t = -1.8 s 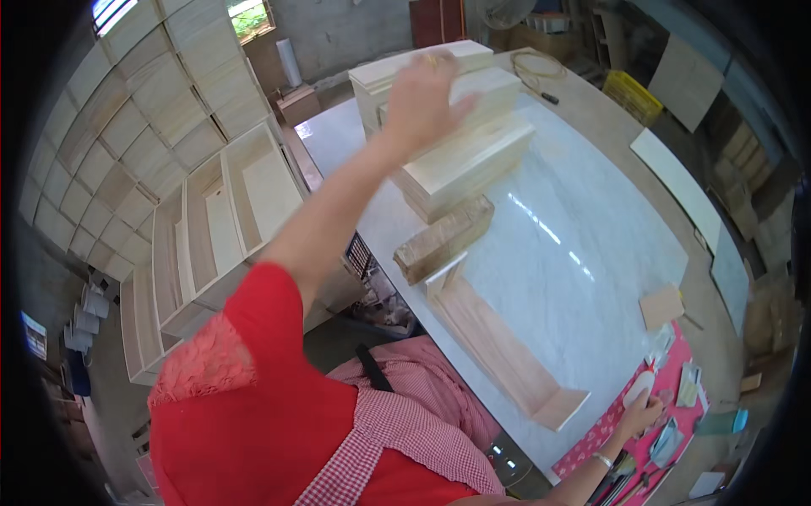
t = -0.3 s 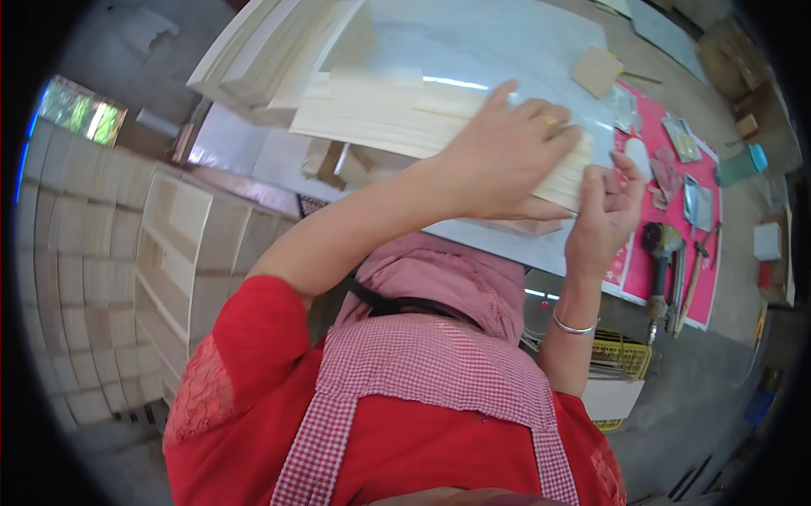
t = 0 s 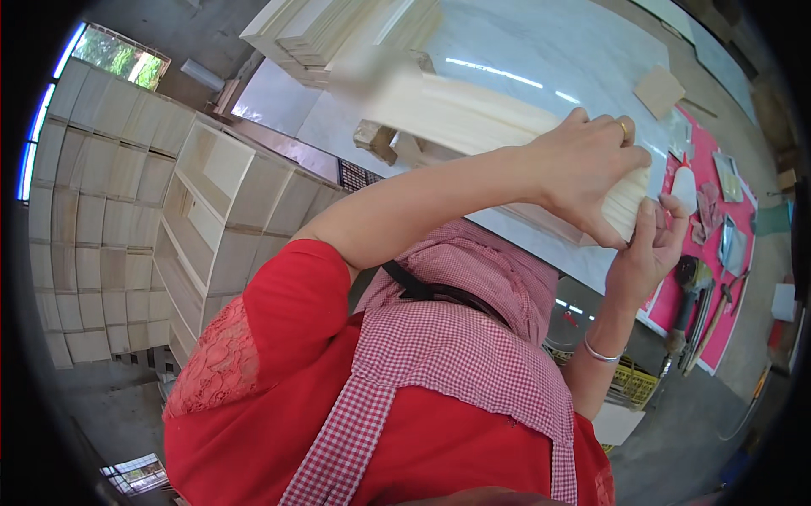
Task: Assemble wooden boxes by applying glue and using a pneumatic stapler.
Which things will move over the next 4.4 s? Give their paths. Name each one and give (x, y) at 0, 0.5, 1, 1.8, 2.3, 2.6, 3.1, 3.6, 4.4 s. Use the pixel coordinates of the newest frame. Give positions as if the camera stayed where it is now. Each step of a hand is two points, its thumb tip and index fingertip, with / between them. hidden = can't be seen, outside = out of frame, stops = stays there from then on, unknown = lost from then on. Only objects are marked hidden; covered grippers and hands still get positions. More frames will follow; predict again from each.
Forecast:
long pale wooden side board: (488, 129) (471, 145) (500, 158) (505, 160) (507, 159) (510, 161) (506, 160) (510, 162) (503, 163)
wooden box frame: (507, 209) (475, 204) (468, 185) (476, 179) (480, 173) (480, 173) (478, 170) (483, 172) (482, 176)
left hand: (609, 235)/(636, 162) (558, 216)/(585, 149) (560, 228)/(594, 167) stops
right hand: (649, 208)/(670, 195) (577, 249)/(608, 195) (558, 240)/(590, 185) (558, 240)/(589, 184) (548, 240)/(605, 190) (538, 270)/(590, 227) (543, 262)/(589, 225) (557, 239)/(607, 202) (557, 237)/(597, 206)

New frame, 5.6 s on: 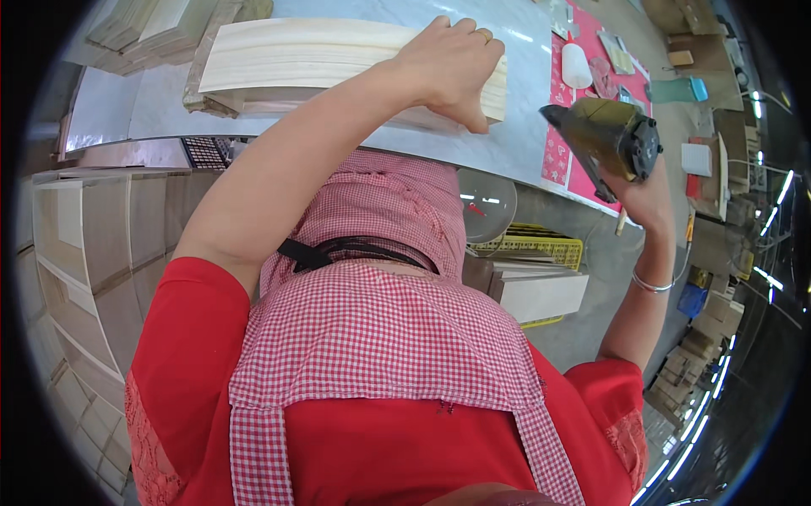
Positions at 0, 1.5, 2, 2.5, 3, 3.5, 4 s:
long pale wooden side board: (355, 54) (357, 58) (356, 61) (350, 54) (430, 57) (451, 72) (474, 77)
wooden box frame: (348, 96) (348, 92) (348, 94) (340, 92) (429, 93) (438, 100) (458, 99)
pneumatic stapler: (606, 142) (595, 73) (593, 67) (604, 82) (655, 170) (636, 130) (597, 68)
left hand: (476, 118)/(486, 57) (488, 124)/(478, 63) (488, 128)/(478, 66) (476, 146)/(470, 105) (414, 122)/(404, 86) (349, 71)/(378, 67) (407, 32)/(402, 46)
right hand: (601, 164)/(607, 148) (585, 102)/(595, 73) (583, 99)/(590, 67) (591, 110)/(598, 78) (637, 198)/(654, 166) (622, 165)/(634, 128) (592, 122)/(588, 69)

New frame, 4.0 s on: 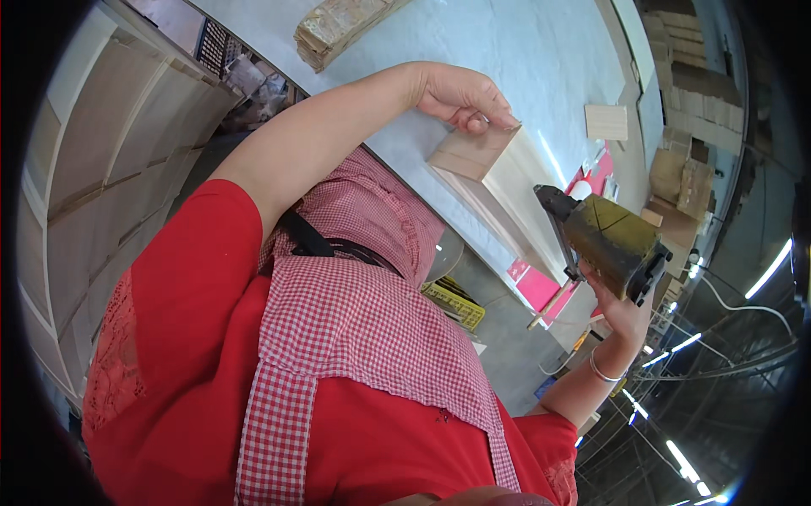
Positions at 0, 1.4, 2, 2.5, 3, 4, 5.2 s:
long pale wooden side board: (532, 196) (537, 208) (536, 210) (538, 208) (535, 193) (531, 194) (502, 127)
wooden box frame: (509, 202) (512, 204) (511, 209) (520, 209) (516, 206) (515, 197) (476, 148)
pneumatic stapler: (608, 243) (614, 192) (612, 174) (616, 166) (591, 222) (596, 229) (554, 270)
left hand: (516, 126)/(501, 131) (476, 189)/(521, 127) (472, 191)/(519, 128) (481, 176)/(508, 128) (476, 151)/(499, 116) (473, 146)/(500, 110) (373, 48)/(368, 67)
right hand: (581, 273)/(603, 242) (585, 224)/(600, 196) (585, 206)/(602, 182) (591, 194)/(600, 186) (565, 255)/(580, 224) (576, 255)/(595, 229) (530, 255)/(527, 242)

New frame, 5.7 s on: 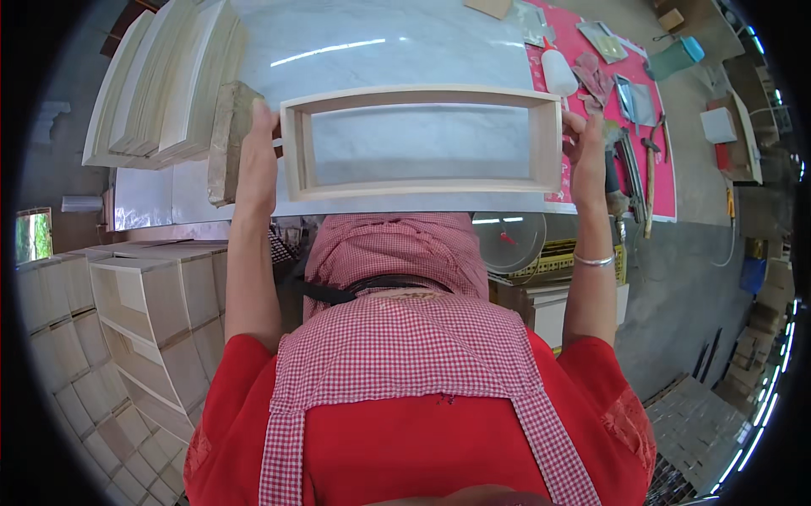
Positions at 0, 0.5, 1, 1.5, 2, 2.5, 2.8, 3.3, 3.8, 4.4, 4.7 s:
long pale wooden side board: (422, 96) (410, 169) (398, 169) stops
wooden box frame: (422, 142) (412, 130) stops
white glue bottle with red nozzle: (558, 71) (558, 71) (565, 67) (609, 55) (436, 96) (357, 135) (356, 135) (350, 114) (372, 83) (384, 74) (370, 74)
left hand: (253, 108)/(287, 108) (279, 92)/(307, 108) (291, 191)/(297, 201) (420, 190)/(411, 164) (414, 219)/(413, 201) (408, 226)/(408, 209) (407, 225)/(407, 209) (406, 224)/(406, 208) (404, 227)/(404, 209) (381, 191)/(358, 152) (330, 105)/(306, 41)
right hand: (597, 117)/(552, 111) (563, 88)/(535, 103) (554, 73)/(582, 71) (623, 59)/(633, 64) (463, 86)/(478, 56) (379, 125)/(395, 87) (378, 128)/(396, 86) (363, 103)/(393, 63) (365, 60)/(402, 40) (375, 36)/(410, 47) (341, 32)/(402, 26)

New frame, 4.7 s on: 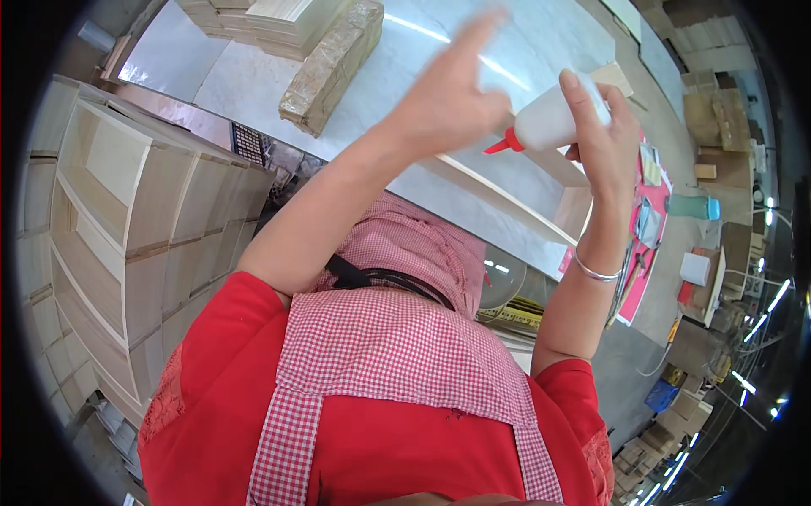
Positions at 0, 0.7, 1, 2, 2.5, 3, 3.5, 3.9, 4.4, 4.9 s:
white glue bottle with red nozzle: (554, 118) (507, 138) (493, 147) (516, 94) (551, 121) (598, 174) (626, 219) (629, 234) (616, 278) (514, 189)
left hand: (501, 111)/(509, 38) (370, 186)/(381, 170) (371, 184)/(382, 167) (370, 184)/(383, 168) (369, 184)/(381, 169) (366, 182)/(378, 166) (362, 179)/(375, 164) (361, 174)/(373, 161) (361, 172)/(373, 159) (356, 188)/(357, 175)
right hand: (561, 70)/(575, 89) (520, 136)/(549, 115) (497, 152)/(535, 122) (515, 94)/(552, 82) (550, 122)/(582, 114) (598, 174)/(626, 171) (626, 217)/(646, 222) (628, 232)/(647, 235) (615, 276)/(637, 276) (516, 190)/(552, 174)

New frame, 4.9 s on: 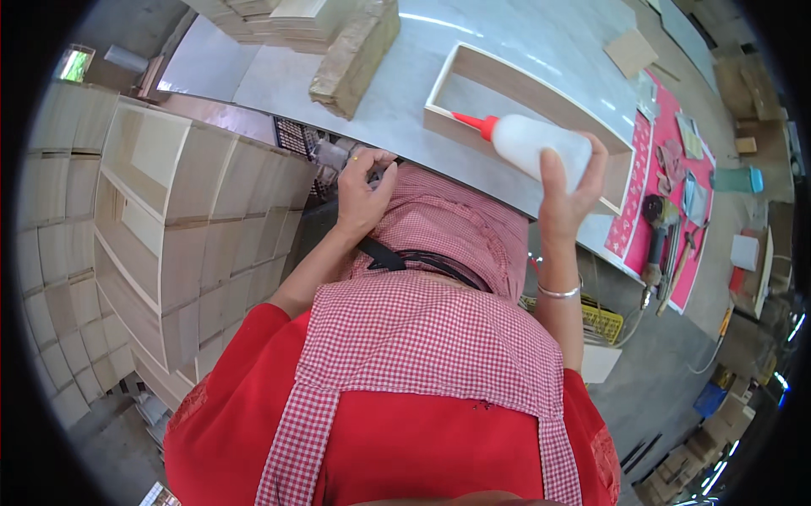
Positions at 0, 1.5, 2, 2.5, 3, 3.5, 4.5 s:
pneumatic stapler: (658, 234) (658, 234) (658, 234) (658, 234) (654, 241) (637, 224) hidden
white glue bottle with red nozzle: (537, 148) (655, 256) (664, 224) (655, 159) (645, 146) stops
thin plywood bottom panel: (598, 363) (598, 363) (598, 363) (598, 363) (598, 363) (572, 361) (536, 111)
left hand: (389, 169)/(389, 156) (403, 176)/(405, 165) (400, 173)/(402, 165) (391, 182)/(390, 178) (362, 171)/(363, 163) (362, 161)/(364, 155) (384, 140)/(375, 125)
right hand: (541, 151)/(578, 134) (661, 255)/(682, 256) (667, 220)/(686, 228) (647, 160)/(665, 172) (665, 202)/(675, 212) (565, 340)/(567, 372) (588, 203)/(611, 116)

